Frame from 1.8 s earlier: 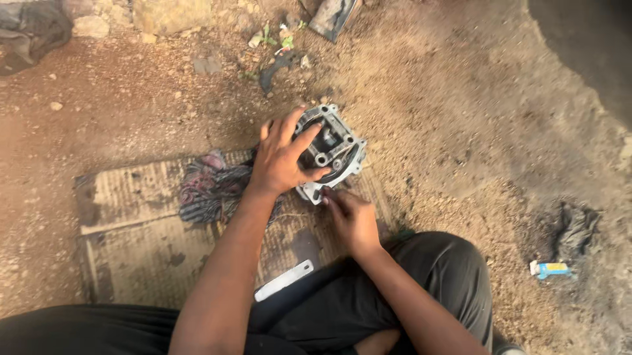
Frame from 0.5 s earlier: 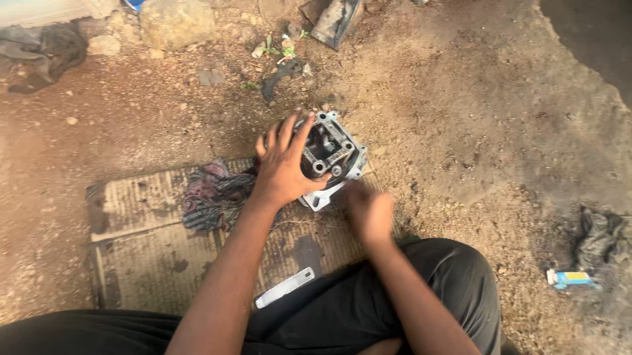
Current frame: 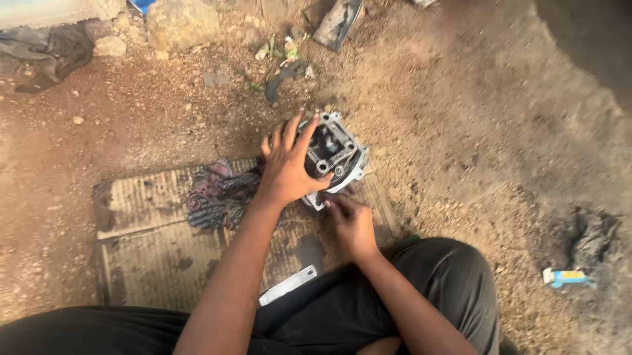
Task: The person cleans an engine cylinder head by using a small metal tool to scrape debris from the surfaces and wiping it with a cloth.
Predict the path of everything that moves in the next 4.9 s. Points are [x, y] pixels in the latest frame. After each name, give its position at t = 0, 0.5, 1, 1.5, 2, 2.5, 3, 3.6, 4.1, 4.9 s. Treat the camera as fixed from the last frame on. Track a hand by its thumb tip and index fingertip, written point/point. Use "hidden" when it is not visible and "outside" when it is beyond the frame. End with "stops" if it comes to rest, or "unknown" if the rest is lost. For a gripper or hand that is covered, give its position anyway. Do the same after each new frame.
metal engine cylinder head: [330, 158] [326, 159] [320, 160] [315, 157] [317, 153] [317, 151] [317, 155] stops
folded red sandpaper strip: [326, 200] [332, 186] [332, 189] [330, 188] [332, 188] [323, 187] [333, 192] [329, 192] [323, 198] [333, 188]
left hand: [329, 179]/[315, 116] [326, 186]/[308, 113] [302, 176]/[266, 160] [293, 190]/[278, 178] [324, 189]/[319, 189] [311, 193]/[306, 199] [330, 199]/[290, 175] [294, 188]/[297, 180] [294, 188]/[297, 177] [292, 185]/[298, 175]
right hand: [327, 203]/[324, 196] [339, 186]/[361, 170] [336, 190]/[373, 149] [332, 192]/[367, 162] [341, 192]/[360, 172] [336, 179]/[368, 157] [338, 179]/[375, 150] [343, 181]/[373, 159] [325, 192]/[356, 164] [343, 183]/[383, 156]

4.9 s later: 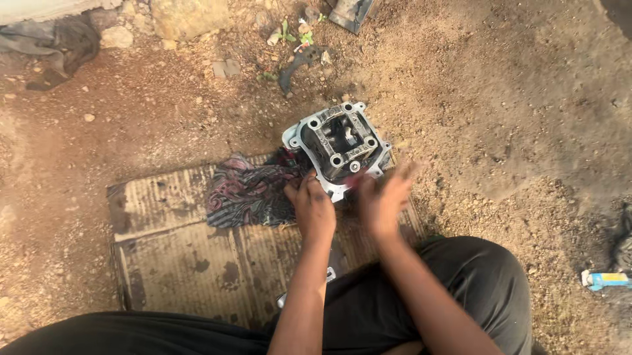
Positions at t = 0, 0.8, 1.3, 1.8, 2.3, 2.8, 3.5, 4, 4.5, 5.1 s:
folded red sandpaper strip: [354, 180] [345, 191] hidden hidden hidden hidden hidden hidden hidden [371, 177]
square red sandpaper piece: hidden hidden hidden hidden hidden [392, 181] [393, 190] [419, 167] [401, 250] [401, 250]
left hand: [309, 179]/[316, 167] [311, 176]/[313, 164] [316, 179]/[311, 166] [315, 177]/[311, 163] [317, 175]/[312, 162] [311, 181]/[291, 167] [206, 180]/[188, 178] [305, 166]/[300, 168] [331, 189]/[314, 189] [356, 180]/[355, 183]
right hand: [365, 175]/[409, 146] [353, 179]/[391, 153] [360, 198]/[377, 189] [346, 228]/[357, 211] [363, 231]/[380, 206] [391, 169]/[388, 174] [400, 180]/[398, 173] [432, 153]/[431, 150] [355, 196]/[356, 194] [395, 170]/[374, 179]

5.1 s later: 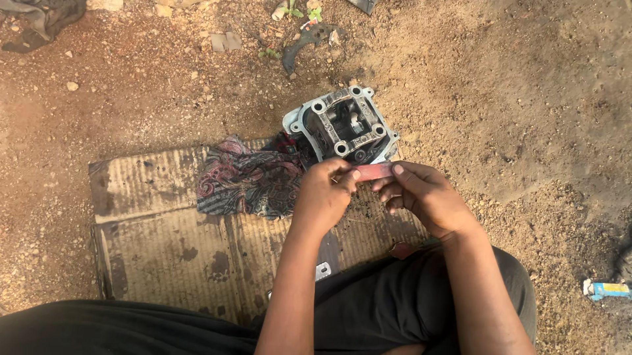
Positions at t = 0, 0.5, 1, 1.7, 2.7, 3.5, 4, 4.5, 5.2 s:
folded red sandpaper strip: [373, 172] [367, 173] [365, 162] [364, 163] [338, 173] [321, 168] [319, 161] [314, 163] [320, 169]
left hand: [356, 174]/[355, 177] [359, 178]/[360, 168] [331, 169]/[315, 167] [319, 169]/[308, 163] [326, 177]/[314, 179] [289, 147]/[302, 160] [258, 141]/[289, 158] [260, 139]/[292, 158] [252, 148]/[282, 162]
right hand: [400, 166]/[376, 174] [378, 169]/[381, 162] [375, 155]/[395, 143] [374, 154]/[408, 140] [353, 175]/[359, 170] [318, 211]/[321, 167] [314, 213]/[322, 165] [306, 208]/[313, 161] [317, 215]/[320, 175]

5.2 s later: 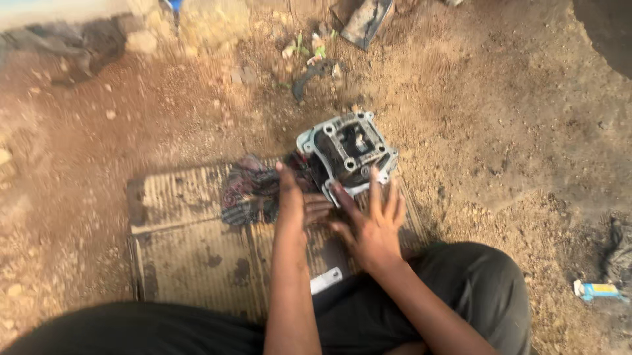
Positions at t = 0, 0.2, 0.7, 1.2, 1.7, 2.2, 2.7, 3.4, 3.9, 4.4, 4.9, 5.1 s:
patterned cloth rag: [252, 191] [252, 191] [252, 191] [252, 191] [252, 191] [252, 191] [252, 191] [252, 191] [252, 191] [252, 191] [245, 203] [279, 199]
left hand: [277, 170]/[300, 185] [282, 167]/[303, 181] [287, 165]/[294, 170] [287, 160]/[294, 168] [306, 156]/[307, 153] [308, 159]/[308, 160] [299, 162]/[308, 163] [308, 156]/[315, 166] [301, 139]/[286, 128] [270, 158]/[288, 156] [281, 178]/[256, 170] [269, 181]/[255, 170]
right hand: [334, 227]/[335, 191] [329, 219]/[332, 183] [326, 223]/[328, 186] [329, 232]/[333, 195] [323, 225]/[329, 190] [328, 221]/[336, 190] [321, 221]/[326, 188] [349, 224]/[342, 198] [420, 173]/[417, 162] [402, 176]/[391, 172] [429, 172]/[425, 165] [434, 172]/[423, 170]

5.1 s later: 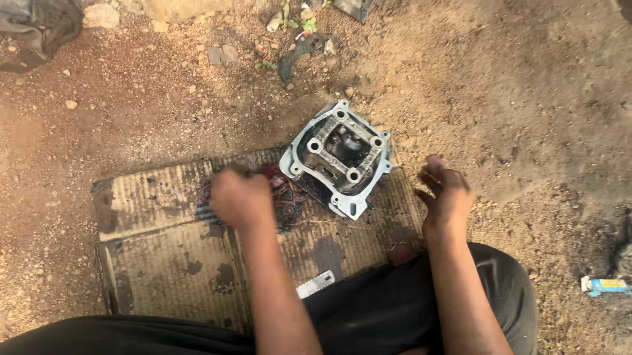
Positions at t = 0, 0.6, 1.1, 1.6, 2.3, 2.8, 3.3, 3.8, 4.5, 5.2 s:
metal engine cylinder head: [338, 159] [338, 159] [334, 157] [336, 141] [338, 141] [339, 143] [327, 139] [329, 143] stops
patterned cloth rag: [265, 197] [382, 233] [390, 138] [331, 192] [409, 176] [379, 247] [312, 286] stops
folded red sandpaper strip: hidden [372, 280] [372, 280] [372, 280] [372, 280] [372, 280] [368, 276] [354, 188] [351, 186] hidden
left hand: [253, 176]/[236, 164] [393, 237]/[398, 214] [321, 133]/[290, 113] [313, 107]/[290, 75] [372, 151]/[308, 100] [359, 145]/[312, 70] [336, 111]/[303, 66] [338, 103]/[313, 83] [329, 108]/[312, 86] [332, 108]/[316, 86]
right hand: [440, 167]/[427, 164] [394, 222]/[377, 209] [383, 159]/[379, 151] [312, 229]/[308, 216] [468, 163]/[433, 156] [373, 228]/[367, 225] [370, 281]/[383, 277] [359, 197]/[362, 182] [354, 189]/[362, 183] [365, 195]/[355, 186]

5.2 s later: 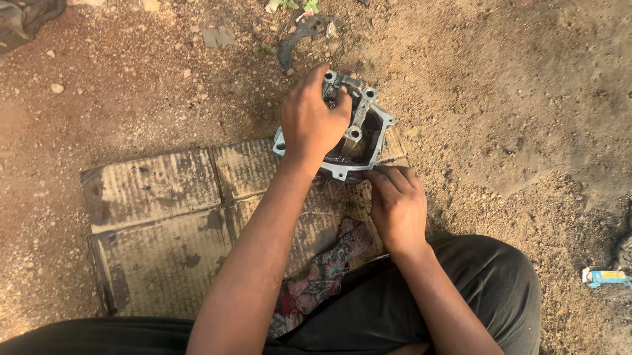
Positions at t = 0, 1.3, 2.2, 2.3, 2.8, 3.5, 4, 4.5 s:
folded red sandpaper strip: hidden hidden hidden hidden [405, 143] [371, 170] [431, 128] [437, 138]
left hand: [340, 89]/[323, 64] [343, 90]/[326, 65] [342, 88]/[325, 62] [339, 90]/[321, 64] [337, 88]/[320, 62] [339, 81]/[314, 58] [363, 122]/[310, 58] [361, 121]/[312, 52]
right hand: [374, 184]/[365, 174] [379, 192]/[366, 174] [376, 194]/[365, 179] [391, 181]/[379, 172] [409, 151]/[408, 145] [372, 173]/[365, 167] [427, 131]/[425, 126] [432, 132]/[429, 131]

